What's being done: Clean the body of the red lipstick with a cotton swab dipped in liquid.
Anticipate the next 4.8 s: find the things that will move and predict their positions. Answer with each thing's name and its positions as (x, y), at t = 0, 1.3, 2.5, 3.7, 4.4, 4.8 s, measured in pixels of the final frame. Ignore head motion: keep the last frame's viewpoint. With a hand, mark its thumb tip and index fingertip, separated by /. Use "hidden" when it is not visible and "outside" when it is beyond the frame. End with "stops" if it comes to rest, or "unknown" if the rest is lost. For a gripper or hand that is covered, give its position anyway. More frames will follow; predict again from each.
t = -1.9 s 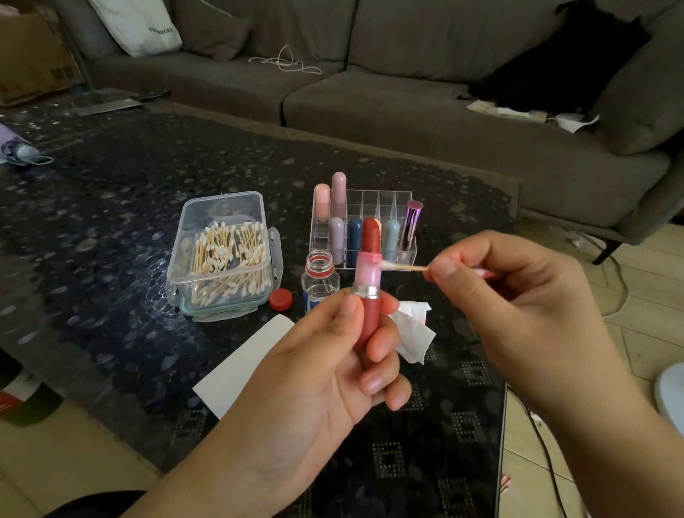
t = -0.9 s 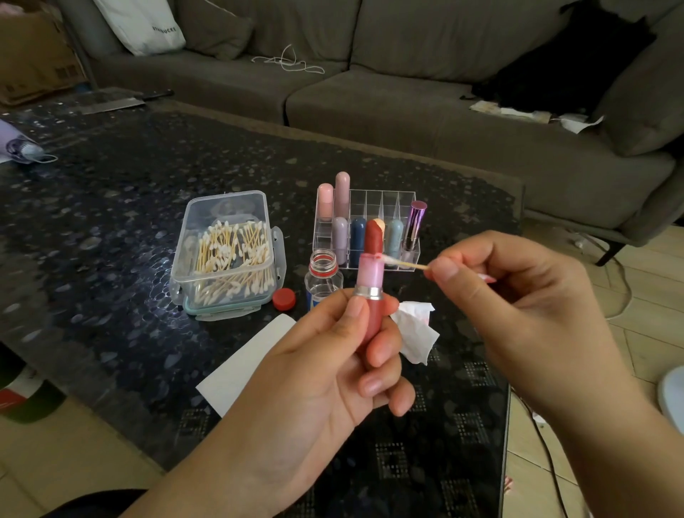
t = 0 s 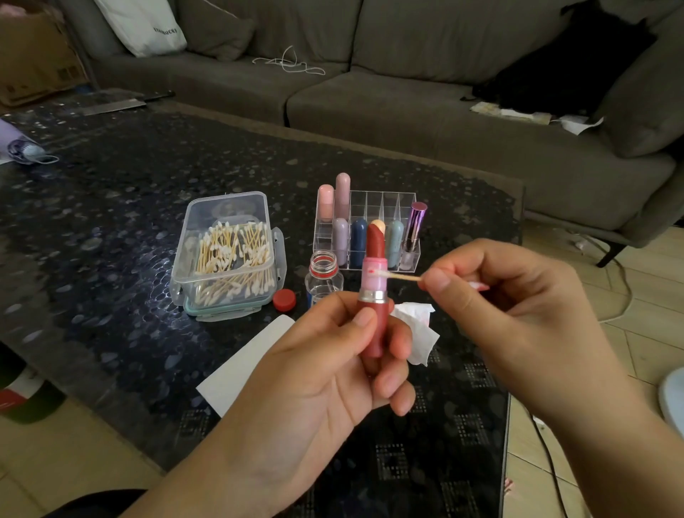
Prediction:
red lipstick: (373, 296) (374, 287) (369, 292) (375, 287) (363, 290) (359, 288)
wooden cotton swab: (429, 280) (425, 287) (420, 294) (427, 271) (410, 285) (416, 281)
left hand: (382, 323)/(400, 315) (372, 309)/(389, 309) (391, 334)/(390, 289) (368, 312)/(399, 294) (386, 305)/(389, 289) (363, 289)/(391, 290)
right hand: (429, 280)/(420, 294) (426, 286)/(430, 307) (407, 292)/(423, 307) (425, 271)/(418, 280) (400, 287)/(407, 302) (413, 283)/(414, 296)

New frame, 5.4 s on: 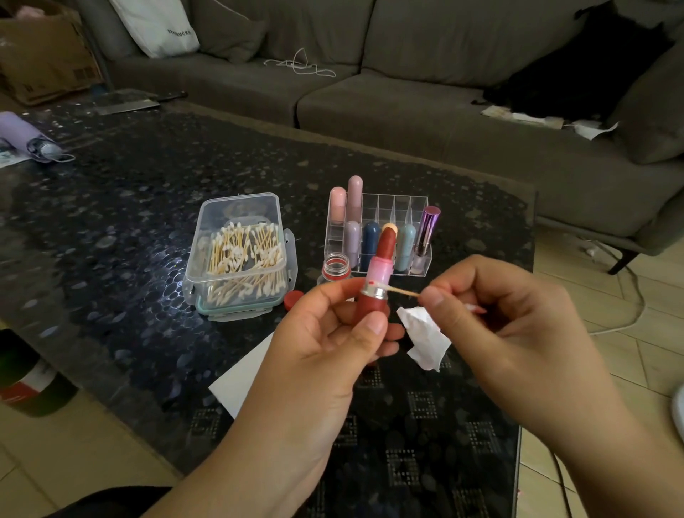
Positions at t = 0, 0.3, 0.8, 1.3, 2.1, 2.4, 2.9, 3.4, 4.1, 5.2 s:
red lipstick: (374, 290) (377, 289) (363, 287) (369, 289) (379, 293) (367, 286) (379, 293) (376, 292) (374, 289) (387, 295)
left hand: (389, 323)/(385, 278) (378, 310)/(398, 294) (372, 309)/(385, 302) (374, 311)/(394, 305) (378, 312)/(399, 307) (365, 301)/(405, 300) (378, 306)/(422, 312) (381, 313)/(417, 309) (379, 311)/(415, 307) (383, 290)/(429, 317)
right hand: (415, 298)/(424, 311) (414, 298)/(415, 307) (426, 286)/(414, 310) (428, 282)/(426, 325) (419, 290)/(416, 320) (430, 287)/(425, 314) (434, 298)/(414, 308) (433, 294)/(418, 305) (431, 292)/(422, 299) (428, 296)/(420, 305)

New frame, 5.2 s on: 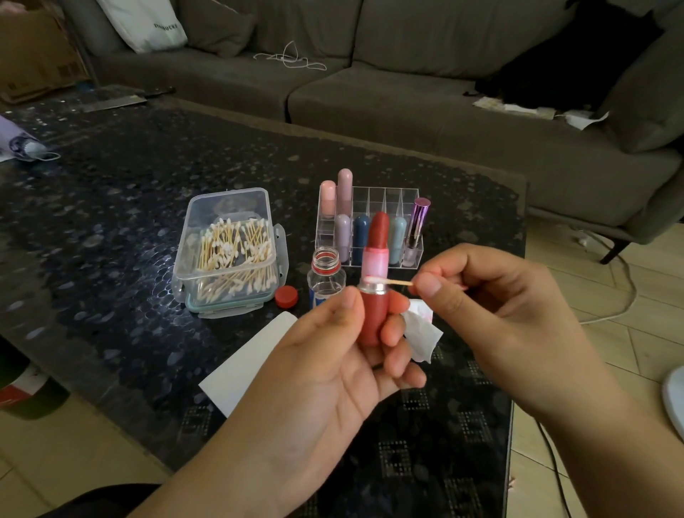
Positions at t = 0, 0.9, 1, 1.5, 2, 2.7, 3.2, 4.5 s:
wooden cotton swab: (417, 284) (424, 284) (426, 285) (430, 277) (425, 287) (429, 294) (417, 290) (413, 294)
left hand: (369, 281)/(415, 307) (387, 288)/(413, 298) (402, 311)/(399, 309) (357, 294)/(414, 309) (379, 291)/(417, 305) (365, 297)/(410, 309) (380, 305)/(392, 311) (375, 314)/(393, 301)
right hand: (413, 286)/(407, 296) (428, 284)/(411, 295) (430, 285)/(413, 296) (428, 276)/(421, 292) (428, 285)/(418, 303) (432, 292)/(424, 310) (419, 296)/(409, 301) (408, 300)/(404, 301)

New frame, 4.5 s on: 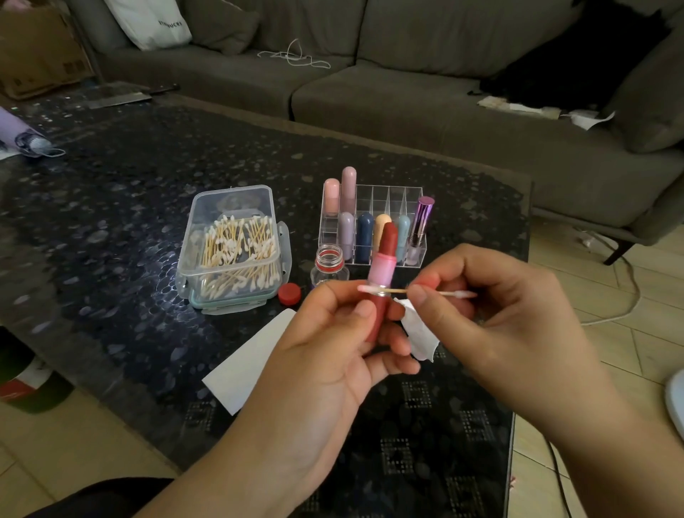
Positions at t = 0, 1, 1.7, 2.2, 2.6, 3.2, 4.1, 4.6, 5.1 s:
red lipstick: (378, 290) (359, 287) (360, 268) (372, 275) (392, 301) (388, 313) stops
red lipstick cap: hidden hidden hidden (367, 350) hidden hidden (364, 321) (361, 326) (364, 330)
wooden cotton swab: (417, 292) (411, 301) (428, 284) (483, 277) (513, 277) (502, 282) (449, 319) (425, 324) (427, 344)
left hand: (379, 311)/(397, 299) (377, 304)/(352, 291) (362, 274)/(388, 282) (368, 285)/(383, 280) (402, 302)/(401, 292) (401, 312)/(390, 298) (361, 323)/(385, 306) (358, 329)/(389, 315) (363, 331)/(397, 326)
right hand: (412, 298)/(408, 299) (392, 308)/(414, 329) (420, 285)/(424, 297) (480, 270)/(476, 287) (500, 273)/(497, 290) (491, 276)/(489, 295) (437, 323)/(442, 335) (418, 333)/(417, 335) (420, 345)/(418, 351)

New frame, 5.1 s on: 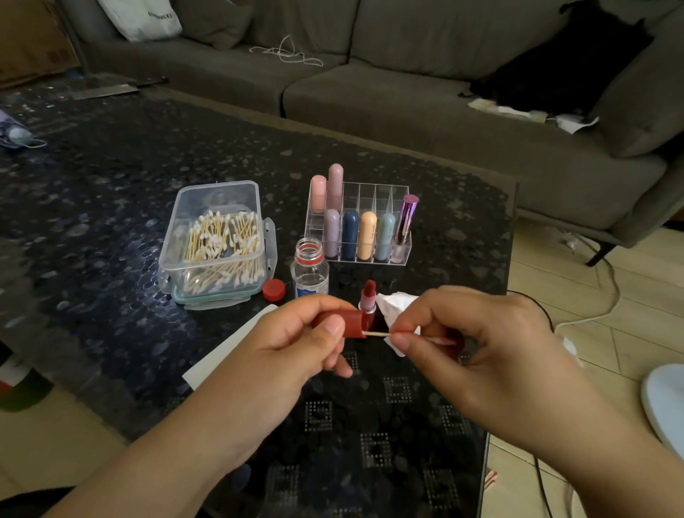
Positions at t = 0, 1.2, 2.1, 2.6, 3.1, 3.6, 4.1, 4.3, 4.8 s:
red lipstick: (367, 309) (367, 309) (367, 309) (367, 306) (370, 301) (390, 329) (389, 327) (391, 337) (292, 276)
red lipstick cap: (343, 324) (341, 324) (326, 324) (326, 324) hidden hidden hidden hidden (317, 329)
wooden cotton swab: (401, 336) (398, 336) (391, 346) (386, 364) stops
left hand: (342, 325)/(376, 320) (341, 323)/(369, 323) (333, 329)/(331, 310) (335, 327)/(329, 301) (398, 339)/(383, 309) (393, 345)/(416, 363) (404, 360)/(400, 338) (394, 346)/(423, 361) (303, 298)/(309, 285)
right hand: (396, 339)/(395, 345) (396, 341)/(395, 345) (379, 336)/(376, 338) (358, 305)/(368, 277) (364, 304)/(367, 307) (381, 322)/(379, 326) (378, 324)/(384, 319) (393, 320)/(373, 322) (359, 300)/(353, 274)

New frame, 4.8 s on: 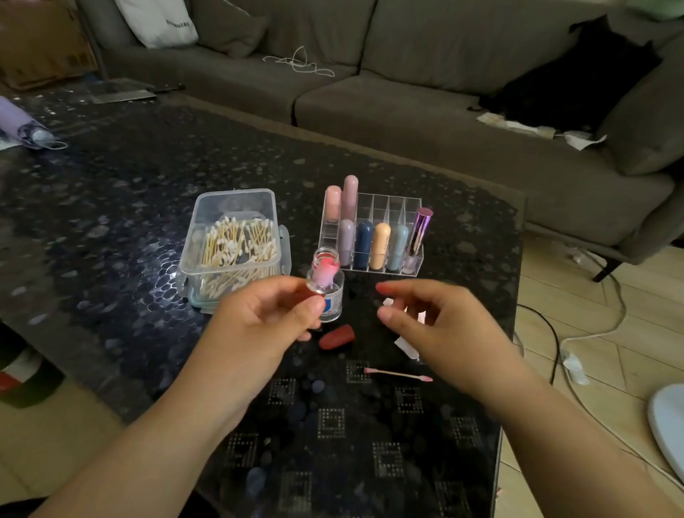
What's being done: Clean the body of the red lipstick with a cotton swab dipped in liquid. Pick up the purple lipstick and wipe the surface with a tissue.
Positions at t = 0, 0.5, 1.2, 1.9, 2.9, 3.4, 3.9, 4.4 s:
red lipstick: (317, 286) (303, 287) (382, 308) (381, 288) (367, 208) stops
red lipstick cap: (337, 337) (336, 334) (413, 293) (407, 279) (369, 191) stops
light purple lipstick: (345, 244) (345, 244) (345, 244) (345, 244) (345, 244) (348, 232) (376, 302) (373, 331)
light purple lipstick cap: (346, 231) (346, 231) (346, 231) (346, 231) (346, 231) (349, 218) (396, 286) (392, 323)
left hand: (323, 307)/(329, 295) (312, 303)/(312, 291) (385, 324)/(393, 308) (375, 303)/(372, 259) (320, 208)/(325, 189) (305, 220)/(307, 206) (395, 321)/(382, 285) (383, 331)/(385, 315)
right hand: (376, 310)/(370, 284) (330, 342)/(318, 322) (406, 297)/(403, 289) (408, 285)/(397, 277) (364, 187)/(369, 178) (344, 212)/(346, 210) (378, 283)/(383, 285) (397, 301)/(398, 325)

